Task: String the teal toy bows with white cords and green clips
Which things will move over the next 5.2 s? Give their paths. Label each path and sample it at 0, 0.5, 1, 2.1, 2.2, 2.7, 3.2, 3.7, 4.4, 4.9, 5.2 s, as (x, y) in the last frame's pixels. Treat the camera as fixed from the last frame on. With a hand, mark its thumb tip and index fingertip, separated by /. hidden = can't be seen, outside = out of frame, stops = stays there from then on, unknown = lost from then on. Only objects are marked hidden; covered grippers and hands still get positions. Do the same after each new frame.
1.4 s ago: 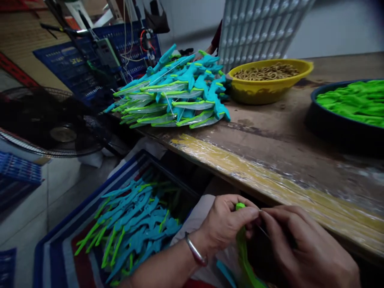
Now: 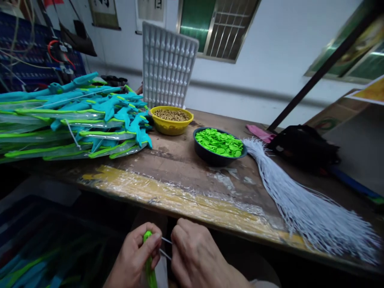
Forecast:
teal toy bow with green limbs: (151, 272) (169, 278) (184, 283) hidden hidden (196, 204) (198, 211) (205, 220) (199, 210) (197, 210) (196, 211)
white cord: (166, 254) (166, 243) (166, 235) hidden hidden (140, 182) (125, 225) (118, 224) (121, 213) (120, 210) (131, 226)
green plastic clip: hidden hidden hidden (243, 168) (254, 171) (214, 205) (228, 234) (221, 234) (212, 220) (207, 214) (202, 214)
right hand: (180, 248)/(176, 255) (188, 190)/(188, 197) (207, 135)/(208, 141) (234, 166)/(244, 168) (247, 181)/(258, 176) (216, 209)/(215, 207) (238, 240)/(228, 225) (236, 227)/(226, 228) (226, 211)/(219, 219) (221, 207)/(215, 215) (209, 212)/(206, 185)

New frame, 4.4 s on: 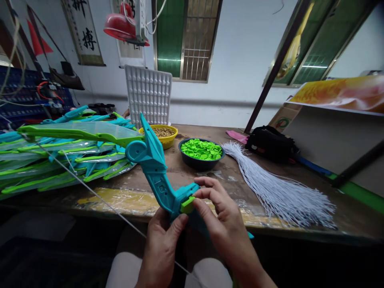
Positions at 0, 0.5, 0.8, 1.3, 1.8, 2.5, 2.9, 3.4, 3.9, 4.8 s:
teal toy bow with green limbs: (182, 204) (180, 205) (179, 205) (179, 207) (161, 198) (142, 175) (157, 171) (153, 186) (172, 235) (184, 282)
white cord: (120, 216) (119, 215) (129, 226) (129, 223) (124, 211) (160, 198) (177, 192) (178, 206) (220, 265) outside
green plastic clip: (188, 206) (185, 203) (183, 206) (182, 208) (162, 193) hidden hidden hidden hidden hidden
green plastic clip: hidden hidden hidden hidden hidden hidden hidden (209, 146) (180, 232) (187, 274)
left hand: (187, 211)/(183, 195) (185, 211)/(182, 197) (181, 210)/(182, 198) (180, 210)/(181, 204) (163, 194)/(163, 192) (144, 177)/(146, 163) (162, 168)/(172, 170) (146, 182)/(165, 193) (168, 228)/(188, 235) (183, 286)/outside
right hand: (196, 197)/(193, 205) (194, 195)/(191, 202) (187, 202)/(185, 184) (187, 205)/(185, 195) (179, 217)/(172, 211) (194, 154)/(195, 152) (194, 154)/(196, 152) (203, 143)/(203, 145) (185, 227)/(175, 238) (187, 275)/(173, 249)

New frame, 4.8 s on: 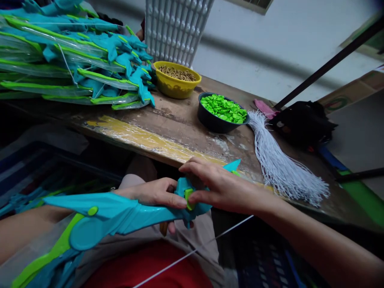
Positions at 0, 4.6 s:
left hand: (190, 203)/(194, 207) (194, 217)/(193, 198)

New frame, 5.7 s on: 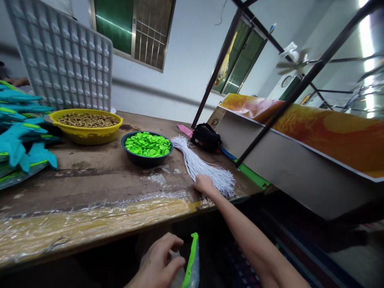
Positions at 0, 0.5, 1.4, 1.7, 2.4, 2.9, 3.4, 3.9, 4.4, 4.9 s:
teal toy bow with green limbs: (191, 268) (191, 268) outside outside outside outside outside outside outside outside
white cord: hidden (204, 194) outside (221, 257) (213, 236) (212, 238) (213, 241) (206, 232) (202, 239) (138, 282)
left hand: (179, 263)/(184, 248) (177, 203)/(179, 207) (204, 266)/(204, 273) (206, 237)/(207, 243) (208, 234)/(211, 231) (215, 238)/(217, 236) (215, 238)/(217, 239) (213, 237)/(217, 238) (198, 231)/(195, 235) unknown
right hand: (193, 182)/(196, 179) (187, 184)/(188, 190) (228, 262)/(223, 259) (228, 256)/(220, 248) (220, 244)/(216, 251) (219, 246)/(216, 254) (218, 245)/(216, 255) (214, 241)/(212, 252) (207, 249)/(205, 242) unknown

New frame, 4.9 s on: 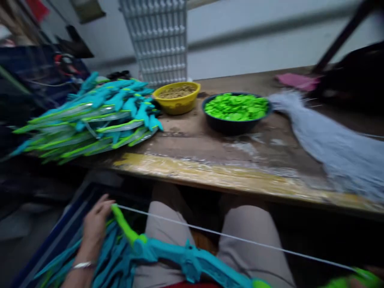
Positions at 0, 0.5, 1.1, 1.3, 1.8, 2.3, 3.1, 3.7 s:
teal toy bow with green limbs: (228, 278) (170, 270) (147, 231) (152, 226) (120, 213) (120, 215) (162, 234) (170, 221)
white cord: (233, 229) (152, 219) (142, 195) (137, 197) (125, 207) (124, 212) (162, 211) (183, 210)

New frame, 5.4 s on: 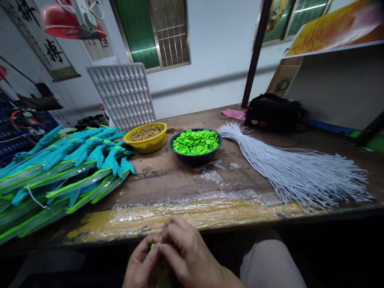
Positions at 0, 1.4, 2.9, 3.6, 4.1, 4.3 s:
teal toy bow with green limbs: hidden (204, 275) (185, 287) outside outside outside
white cord: hidden (214, 262) (193, 274) (193, 279) (200, 281) (186, 261)
right hand: (166, 248)/(165, 253) (196, 223)/(197, 227) (181, 235)/(178, 246) (186, 229)/(188, 245) (183, 240)/(181, 249) (191, 244)/(193, 254)

